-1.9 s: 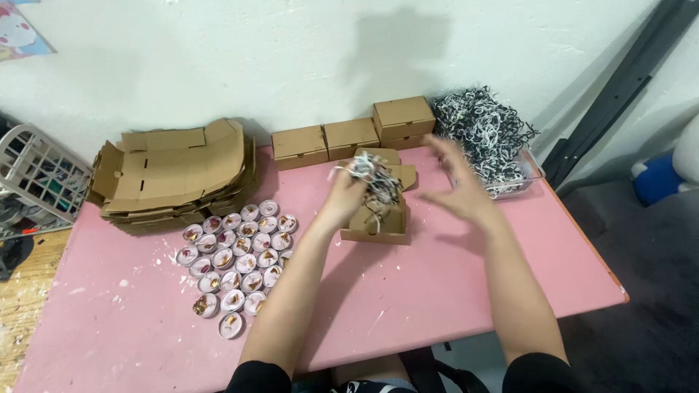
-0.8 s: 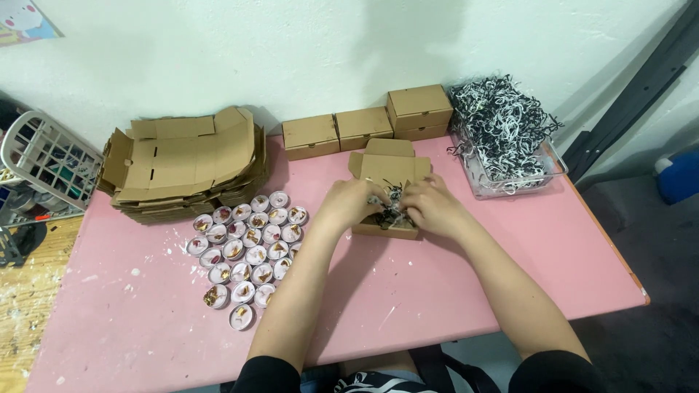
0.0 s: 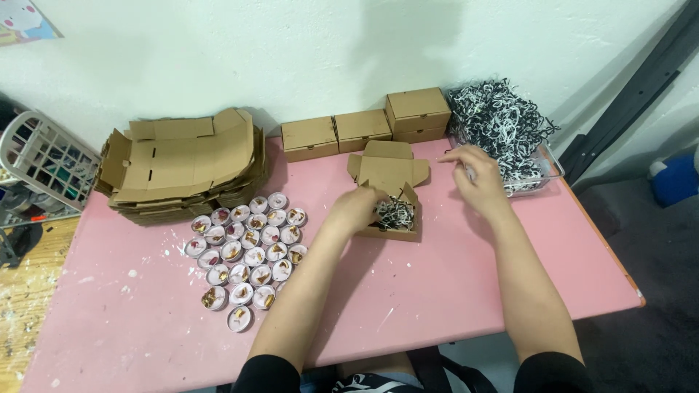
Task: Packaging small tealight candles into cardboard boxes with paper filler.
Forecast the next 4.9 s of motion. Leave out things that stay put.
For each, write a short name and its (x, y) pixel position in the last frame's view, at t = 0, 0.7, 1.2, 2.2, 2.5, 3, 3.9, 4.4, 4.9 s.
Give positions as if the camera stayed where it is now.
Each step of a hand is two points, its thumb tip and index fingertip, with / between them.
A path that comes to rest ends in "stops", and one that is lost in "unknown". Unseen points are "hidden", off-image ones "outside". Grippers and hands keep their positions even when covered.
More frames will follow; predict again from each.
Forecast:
bunch of black and white shredded paper: (393, 214) (376, 208) (381, 211) (395, 219) (403, 220) (399, 213) (406, 213) (384, 211) (384, 211)
small clear plastic bag: hidden hidden hidden hidden hidden hidden (510, 158) (521, 154) (533, 144)
left hand: (375, 219)/(384, 203) (358, 201)/(361, 198) (373, 195)/(365, 191) (365, 204)/(356, 199) (398, 211)/(387, 195) (392, 242)/(395, 233) (405, 218)/(401, 192) (453, 158)/(454, 142) (486, 107)/(491, 96)
right hand: (456, 169)/(439, 165) (386, 220)/(388, 216) (395, 220)/(393, 220) (451, 169)/(436, 161) (495, 165)/(490, 168) (489, 168)/(491, 163) (520, 149)/(524, 145) (536, 148)/(545, 142) (552, 140)/(558, 136)

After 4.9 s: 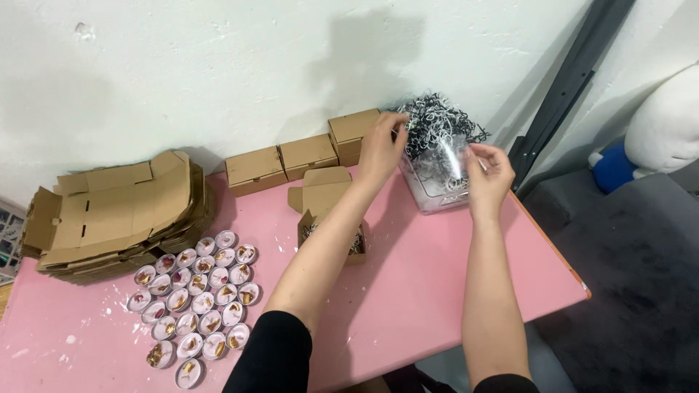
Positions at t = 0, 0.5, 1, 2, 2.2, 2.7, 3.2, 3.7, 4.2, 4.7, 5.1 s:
small clear plastic bag: (452, 156) (444, 169) (353, 195) (306, 299) (299, 298) (289, 288) (226, 242) (232, 231) (294, 305) stops
tealight candle with dried petals: (249, 294) (249, 294) (249, 294) (249, 294) (249, 294) (249, 294) (249, 294) (278, 272) (328, 208) (308, 256) (312, 272)
left hand: (402, 127)/(406, 115) (430, 160)/(428, 167) (348, 193)/(350, 191) (285, 275)/(280, 269) (283, 273)/(285, 265) (261, 261)/(270, 257) (199, 235)/(205, 232) (210, 236)/(212, 235) (273, 272)/(279, 272) (292, 287)/(297, 280) (288, 285)/(294, 278)
right hand: (468, 152)/(472, 147) (465, 154)/(468, 148) (444, 164)/(445, 156) (310, 262)/(300, 255) (309, 272)/(302, 260) (319, 282)/(309, 271) (259, 322)/(250, 295) (262, 295)/(262, 275) (323, 222)/(320, 193) (314, 261)/(298, 241) (312, 266)/(301, 268)

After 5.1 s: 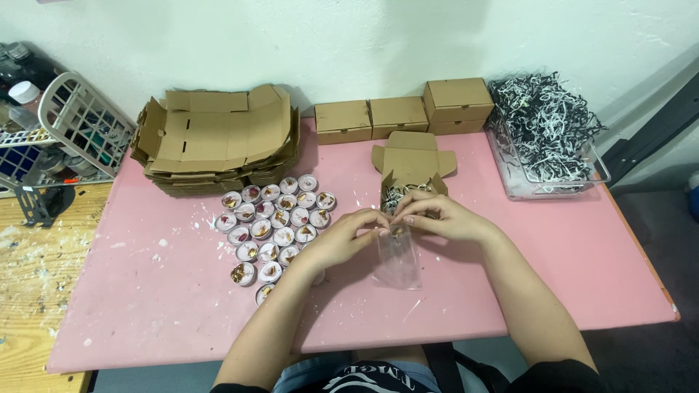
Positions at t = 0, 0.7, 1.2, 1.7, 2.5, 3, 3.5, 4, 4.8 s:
small clear plastic bag: (398, 257) (396, 211) (402, 225) (400, 230) (418, 201) (415, 199) stops
tealight candle with dried petals: (399, 228) (396, 218) (404, 221) (403, 228) (424, 200) (417, 204) (411, 199) stops
left hand: (385, 235)/(389, 229) (374, 207)/(378, 199) (372, 202)/(373, 188) (355, 191)/(363, 187) (376, 209)/(374, 204) (407, 231)/(382, 185) (409, 227)/(377, 176) (410, 228)/(371, 178) (404, 224)/(371, 172)
right hand: (407, 222)/(395, 222) (412, 208)/(406, 205) (412, 198)/(405, 198) (406, 206)/(401, 206) (417, 181)/(411, 176) (421, 209)/(421, 181) (439, 182)/(437, 181) (439, 181)/(455, 154) (412, 211)/(440, 155)

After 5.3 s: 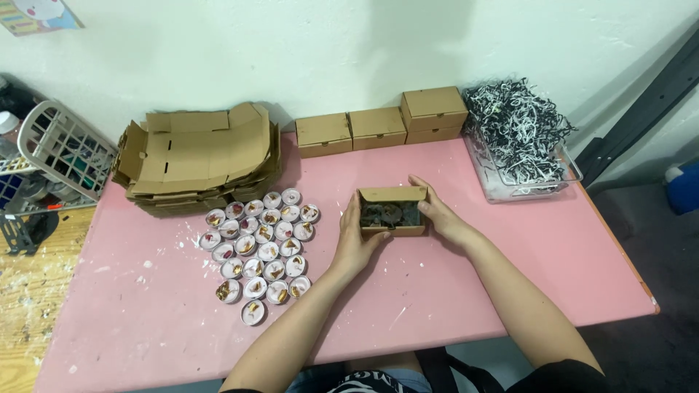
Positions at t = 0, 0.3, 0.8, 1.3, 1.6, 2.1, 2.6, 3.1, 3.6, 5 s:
brown cardboard mailer box: (392, 211) (391, 212) (387, 214) (389, 213) (389, 207) (393, 202) (385, 122) (385, 104) (375, 98) (375, 98)
brown cardboard mailer box: (198, 152) (198, 152) (198, 152) (198, 152) (198, 152) (198, 152) (198, 152) (198, 152) (198, 152) (418, 178)
left hand: (388, 236)/(354, 191) (390, 235)/(351, 193) (375, 217)/(355, 194) (370, 221)/(352, 199) (369, 217)/(353, 194) (387, 227)/(355, 191) (380, 150)/(349, 105) (382, 130)/(351, 97) (314, 130)/(296, 109) (368, 176)/(353, 156)
right hand: (413, 207)/(413, 179) (407, 220)/(403, 184) (407, 219)/(396, 195) (410, 221)/(417, 179) (411, 215)/(413, 183) (422, 195)/(420, 179) (432, 135)/(430, 105) (427, 136)/(421, 103) (374, 147)/(369, 109) (455, 167)/(468, 153)

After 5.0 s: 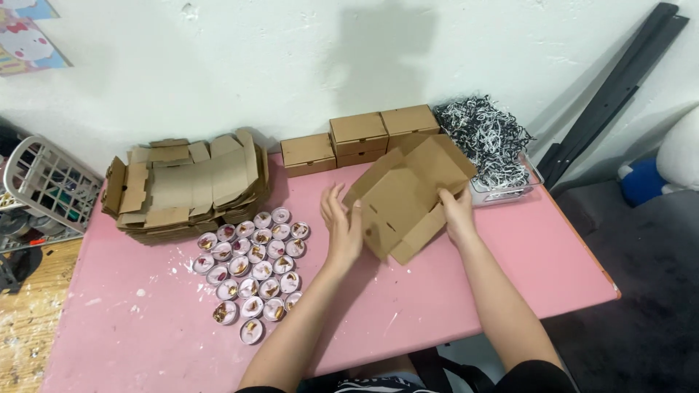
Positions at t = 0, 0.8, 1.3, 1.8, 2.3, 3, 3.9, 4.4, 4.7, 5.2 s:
brown cardboard mailer box: (406, 199) (421, 217) (419, 225) (387, 217) (389, 217) (391, 216) (388, 209) (390, 206) (396, 207) (398, 200)
left hand: (359, 203)/(343, 185) (396, 255)/(388, 202) (407, 264)/(390, 218) (380, 234)/(356, 199) (393, 254)/(362, 201) (391, 276)/(378, 214) (382, 245)/(380, 232) (380, 242)/(380, 241) (377, 243)/(376, 239) (449, 213)/(446, 186)
right hand: (442, 188)/(453, 173) (433, 193)/(444, 174) (438, 191)/(454, 176) (436, 239)/(427, 187) (402, 252)/(396, 198) (415, 211)/(403, 194) (407, 242)/(409, 226) (407, 251)/(419, 245) (425, 218)/(423, 194) (515, 184)/(520, 172)

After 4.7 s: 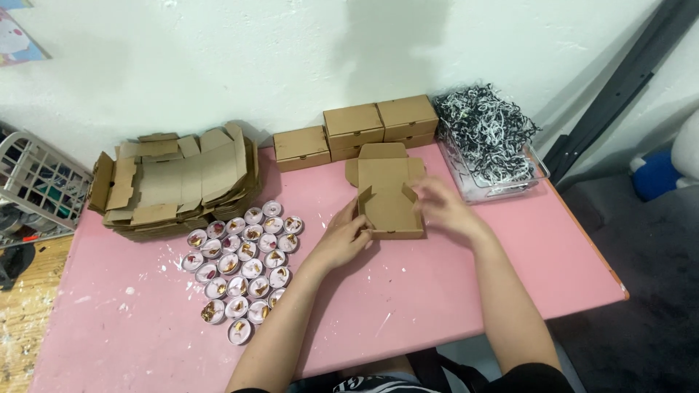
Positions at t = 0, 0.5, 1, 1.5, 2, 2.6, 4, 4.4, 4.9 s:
bunch of black and white shredded paper: hidden hidden (504, 145) (462, 139) (378, 129) (396, 186) (394, 213) (406, 215) (406, 216)
left hand: (369, 234)/(368, 230) (439, 203)/(436, 175) (489, 148)/(490, 132) (443, 137)/(448, 133) (372, 133)/(377, 134) (384, 191)/(389, 177) (377, 209)/(382, 195) (405, 223)/(399, 213) (409, 225)/(401, 223)
right hand: (417, 208)/(415, 185) (509, 173)/(514, 160) (506, 153)/(517, 125) (504, 158)/(500, 147) (503, 159)/(519, 133) (411, 192)/(401, 174) (416, 211)/(407, 219) (493, 153)/(475, 152) (484, 173)/(482, 166)

